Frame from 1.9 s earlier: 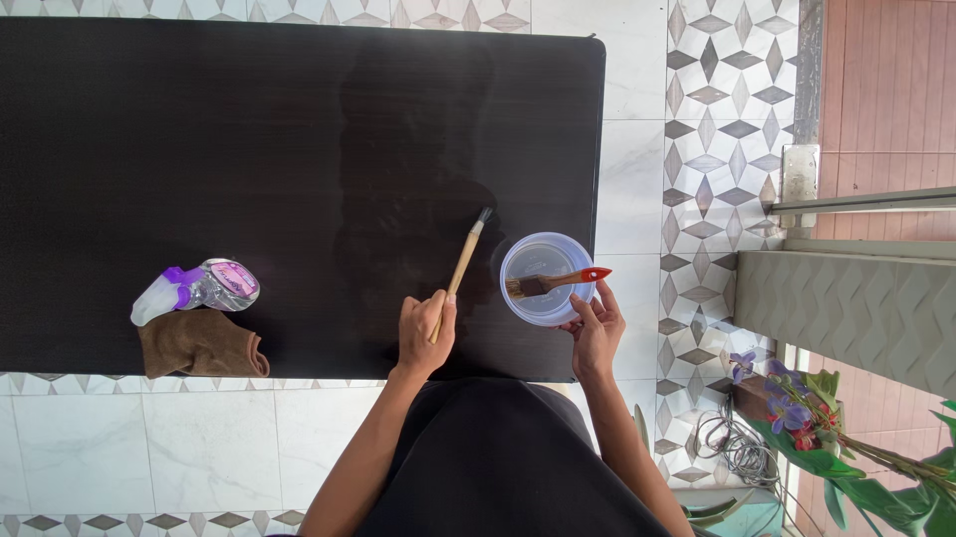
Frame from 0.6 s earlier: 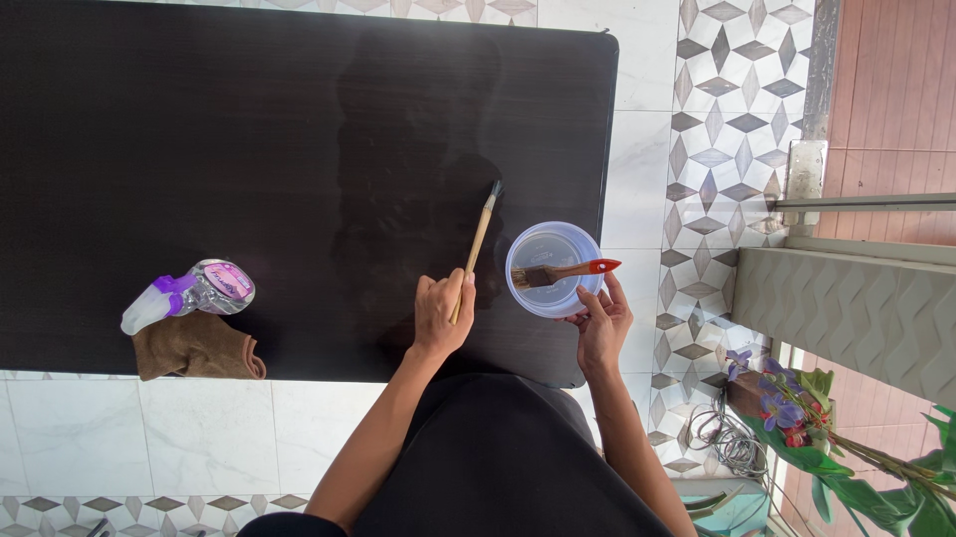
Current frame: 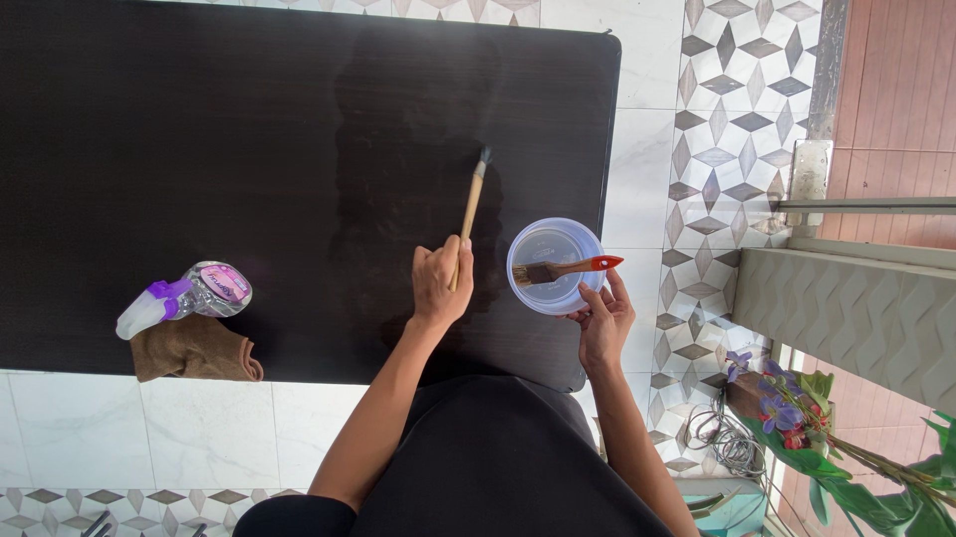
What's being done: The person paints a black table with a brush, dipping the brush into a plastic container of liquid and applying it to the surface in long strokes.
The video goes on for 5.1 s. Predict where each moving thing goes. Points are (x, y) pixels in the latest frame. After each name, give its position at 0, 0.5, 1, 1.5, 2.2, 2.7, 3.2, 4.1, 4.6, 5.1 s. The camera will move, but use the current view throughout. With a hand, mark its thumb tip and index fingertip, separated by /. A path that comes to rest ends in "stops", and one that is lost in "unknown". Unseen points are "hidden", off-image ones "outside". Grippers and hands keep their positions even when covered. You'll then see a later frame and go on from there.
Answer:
thin wooden-handled paintbrush: (471, 212) (439, 195) (435, 205) (463, 228) (454, 212) (462, 178) (428, 160) (477, 182) (461, 146) (458, 135)
clear round plastic container: (554, 267) (558, 262) (548, 252) (547, 244) stops
wide paintbrush with red-tipped handle: (568, 268) (570, 265) (561, 253) (558, 247) stops
left hand: (467, 242)/(465, 265) (442, 224)/(439, 251) (436, 233)/(435, 261) (460, 259)/(457, 283) (450, 241)/(449, 268) (460, 209)/(458, 233) (431, 189)/(431, 218) (476, 210)/(471, 237) (462, 172)/(458, 202) (458, 160)/(455, 191)
right hand: (584, 286)/(598, 261) (585, 283)/(600, 258) (579, 270)/(594, 245) (576, 262)/(592, 238) stops

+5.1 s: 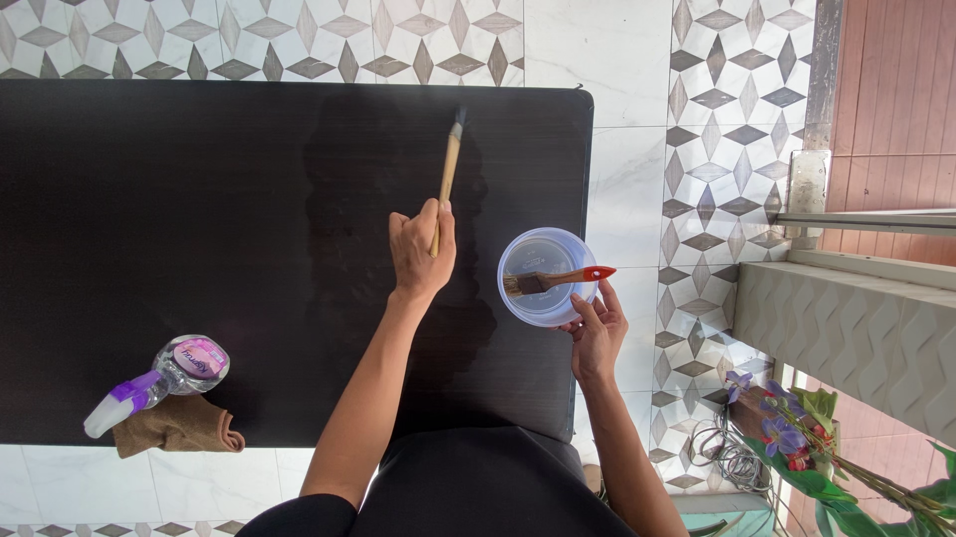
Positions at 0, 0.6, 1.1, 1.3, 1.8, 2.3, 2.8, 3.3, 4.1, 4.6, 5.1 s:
thin wooden-handled paintbrush: (447, 179) (450, 174) (434, 166) (471, 178) (457, 233) (451, 277) (456, 350) (424, 375) (403, 359) (416, 339) (434, 323)
clear round plastic container: (547, 277) (547, 275) (549, 277) (549, 279) (549, 284) (542, 302) (523, 313) (471, 355) (447, 341) (458, 324) (480, 309)
wide paintbrush with red-tipped handle: (559, 279) (559, 278) (561, 278) (561, 280) (561, 286) (554, 304) (539, 315) (497, 349) (506, 386) (560, 309) (570, 253)
left hand: (448, 204)/(446, 236) (447, 199)/(447, 231) (433, 189)/(436, 223) (464, 203)/(464, 234) (451, 260)/(450, 287) (442, 305)/(436, 332) (433, 368)/(430, 393) (445, 365)/(429, 324) (417, 347)/(405, 310) (431, 327)/(417, 295) (453, 309)/(440, 279)
right hand: (573, 298)/(594, 272) (576, 297)/(595, 270) (578, 299)/(596, 272) (578, 300)/(595, 273) (577, 307)/(595, 280) (570, 325)/(588, 296) (548, 335)/(566, 306) (506, 366)/(509, 337) (532, 390)/(525, 381) (564, 332)/(570, 315) (580, 254)/(574, 246)

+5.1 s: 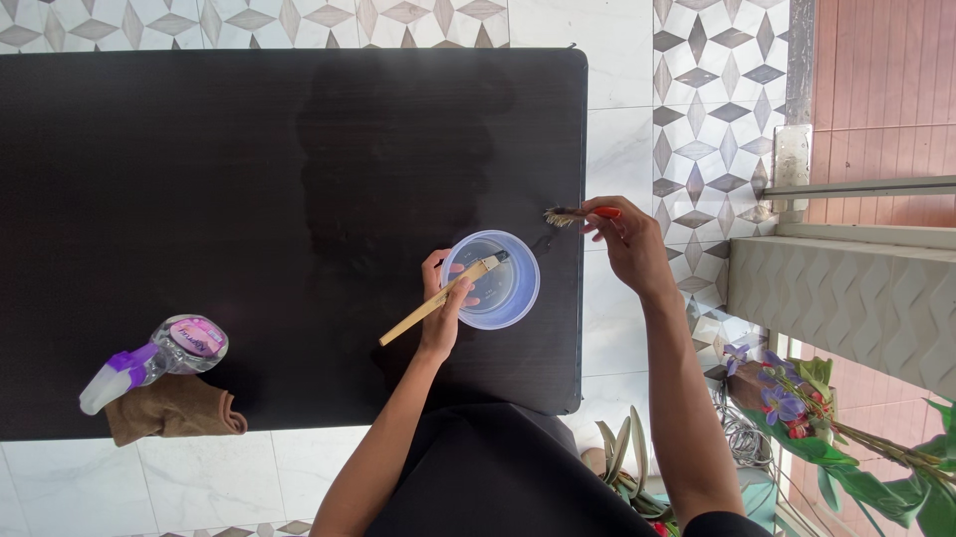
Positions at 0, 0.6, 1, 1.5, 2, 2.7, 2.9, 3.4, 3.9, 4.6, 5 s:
thin wooden-handled paintbrush: (444, 295) (451, 283) (446, 289) (445, 297) (443, 302) (445, 301) (441, 303) (435, 310) (435, 314) (438, 311) (433, 320)
clear round plastic container: (490, 279) (499, 265) (495, 271) (494, 283) (490, 288) (495, 284) (492, 286) (483, 293) (484, 298) (487, 291) (480, 304)
wide paintbrush with red-tipped handle: (580, 215) (562, 109) (570, 118) (563, 236) (553, 209) (553, 84) (547, 120) (546, 250) (540, 187) (528, 95) (517, 191)
left hand: (463, 279)/(448, 252) (471, 263)/(455, 238) (468, 269)/(454, 245) (467, 279)/(454, 253) (464, 284)/(453, 258) (466, 281)/(455, 254) (462, 282)/(451, 255) (453, 291)/(442, 264) (456, 296)/(444, 268) (463, 292)/(449, 261) (453, 302)/(440, 274)
right hand: (589, 215)/(583, 208) (565, 119)/(560, 106) (570, 153)/(562, 138) (565, 247)/(562, 236) (560, 207)/(553, 201) (565, 115)/(545, 93) (560, 146)/(542, 131) (551, 252)/(543, 245) (548, 185)/(541, 180) (545, 136)/(519, 117) (533, 217)/(515, 200)

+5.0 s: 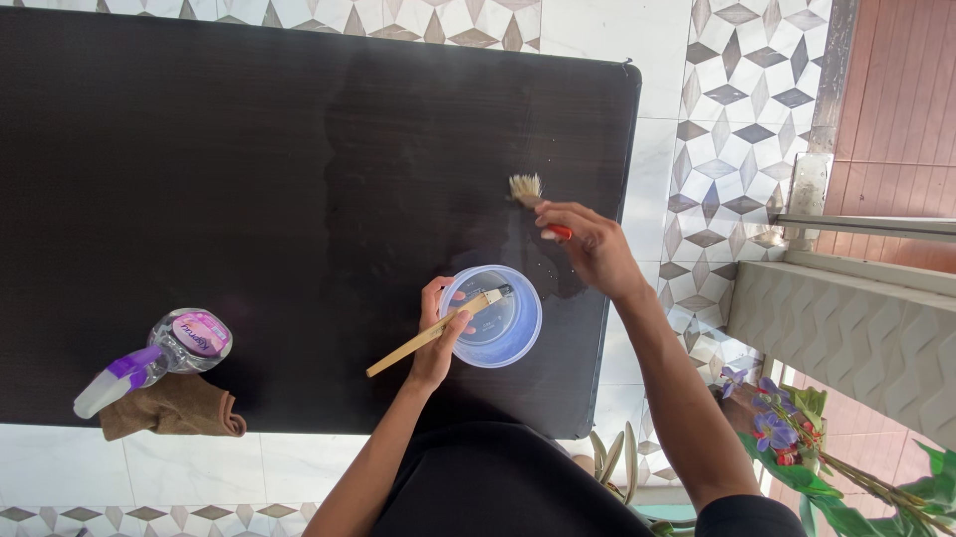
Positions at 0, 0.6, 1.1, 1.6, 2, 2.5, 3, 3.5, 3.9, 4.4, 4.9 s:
thin wooden-handled paintbrush: (441, 328) (422, 360) (415, 377) (408, 387) (415, 397) (423, 409) (431, 427) (432, 447) (435, 453) (434, 453) (443, 460)
clear round plastic container: (490, 316) (474, 350) (465, 367) (457, 380) (464, 393) (473, 403) (480, 419) (482, 439) (486, 444) (484, 443) (492, 453)
wide paintbrush with red-tipped handle: (541, 209) (532, 228) (520, 187) (517, 349) (534, 325) (540, 307) (538, 402) (549, 381) (555, 319) (555, 415) (567, 401)
left hand: (463, 313)/(451, 281) (446, 346)/(438, 310) (439, 364)/(430, 327) (430, 377)/(423, 339) (438, 388)/(432, 349) (447, 402)/(440, 360) (455, 420)/(445, 377) (456, 441)/(445, 396) (460, 445)/(451, 401) (458, 444)/(450, 401) (468, 453)/(457, 407)
right hand: (554, 235)/(538, 218) (541, 227)/(533, 218) (536, 217)/(513, 204) (525, 366)/(516, 348) (540, 328)/(534, 317) (550, 335)/(536, 321) (544, 419)/(538, 402) (557, 389)/(549, 374) (565, 346)/(545, 334) (564, 433)/(556, 417) (576, 405)/(571, 393)

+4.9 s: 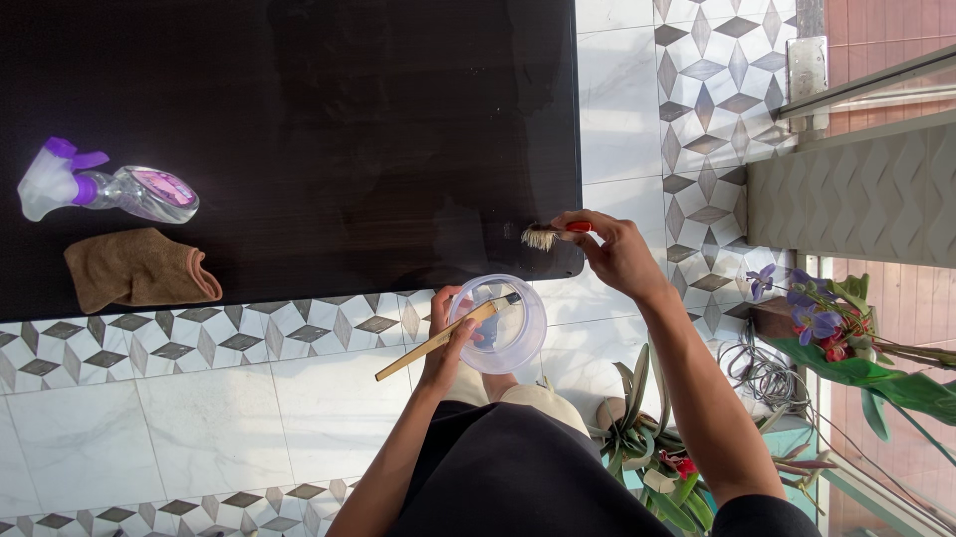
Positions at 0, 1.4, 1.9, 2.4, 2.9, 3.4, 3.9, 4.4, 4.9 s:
thin wooden-handled paintbrush: (448, 336) (458, 316) (458, 314) (463, 284) (454, 250) (445, 287) (442, 334) (434, 354) (424, 358)
clear round plastic container: (496, 324) (507, 305) (508, 303) (513, 273) (506, 236) (496, 273) (492, 319) (480, 336) (468, 343)
wide paintbrush with red-tipped handle: (557, 233) (591, 270) (589, 217) (581, 120) (571, 31) (540, 156) (548, 182) (544, 237) (507, 261)
left hand: (470, 320)/(457, 288) (481, 304)/(468, 271) (483, 301)/(469, 268) (487, 268)/(476, 240) (478, 232)/(466, 207) (468, 269)/(458, 243) (467, 317)/(455, 288) (453, 336)/(440, 306) (443, 342)/(430, 311)
right hand: (567, 235)/(560, 223) (603, 281)/(592, 266) (601, 219)/(590, 205) (594, 121)/(585, 111) (578, 48)/(573, 30) (549, 191)/(536, 166) (559, 219)/(541, 191) (550, 268)/(543, 247) (509, 289)/(506, 267)

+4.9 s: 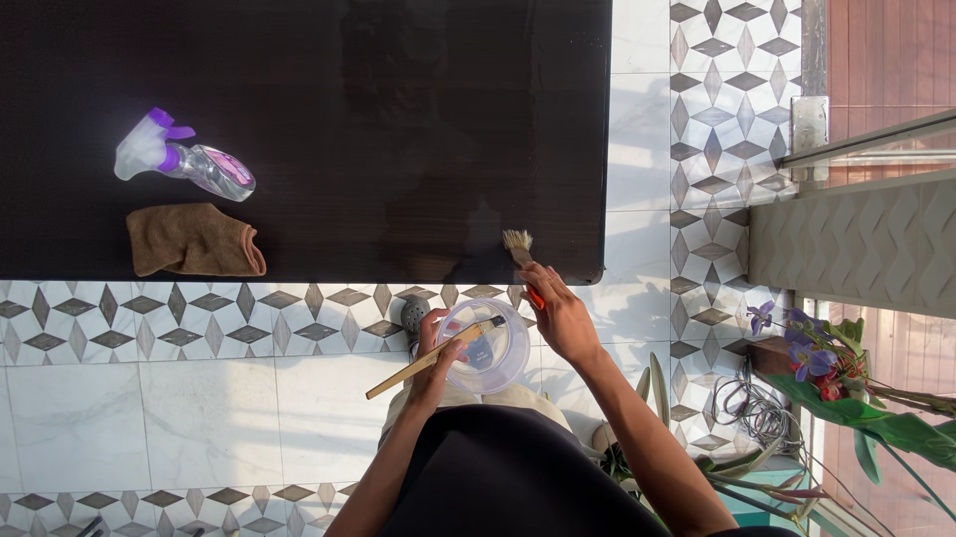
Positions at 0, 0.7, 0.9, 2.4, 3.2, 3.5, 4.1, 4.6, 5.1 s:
thin wooden-handled paintbrush: (436, 357) (393, 346) (385, 345) (398, 343) (431, 354) (417, 358) (350, 339) (323, 322) (327, 317)
clear round plastic container: (481, 345) (441, 338) (433, 337) (445, 339) (477, 344) (465, 346) (400, 331) (370, 314) (374, 309)
wide paintbrush with red-tipped handle: (526, 267) (497, 270) (518, 261) (523, 271) (556, 288) (559, 264) (492, 273) (452, 269) (441, 270)
left hand: (457, 341)/(445, 311) (415, 335)/(409, 304) (408, 333)/(403, 301) (421, 335)/(417, 302) (454, 339)/(445, 308) (438, 341)/(430, 313) (372, 330)/(370, 294) (339, 313)/(341, 282) (343, 307)/(347, 281)
right hand: (525, 294)/(524, 273) (501, 301)/(495, 277) (515, 289)/(514, 270) (518, 302)/(516, 281) (556, 317)/(551, 298) (554, 289)/(552, 271) (494, 306)/(487, 279) (452, 298)/(448, 275) (439, 295)/(437, 276)

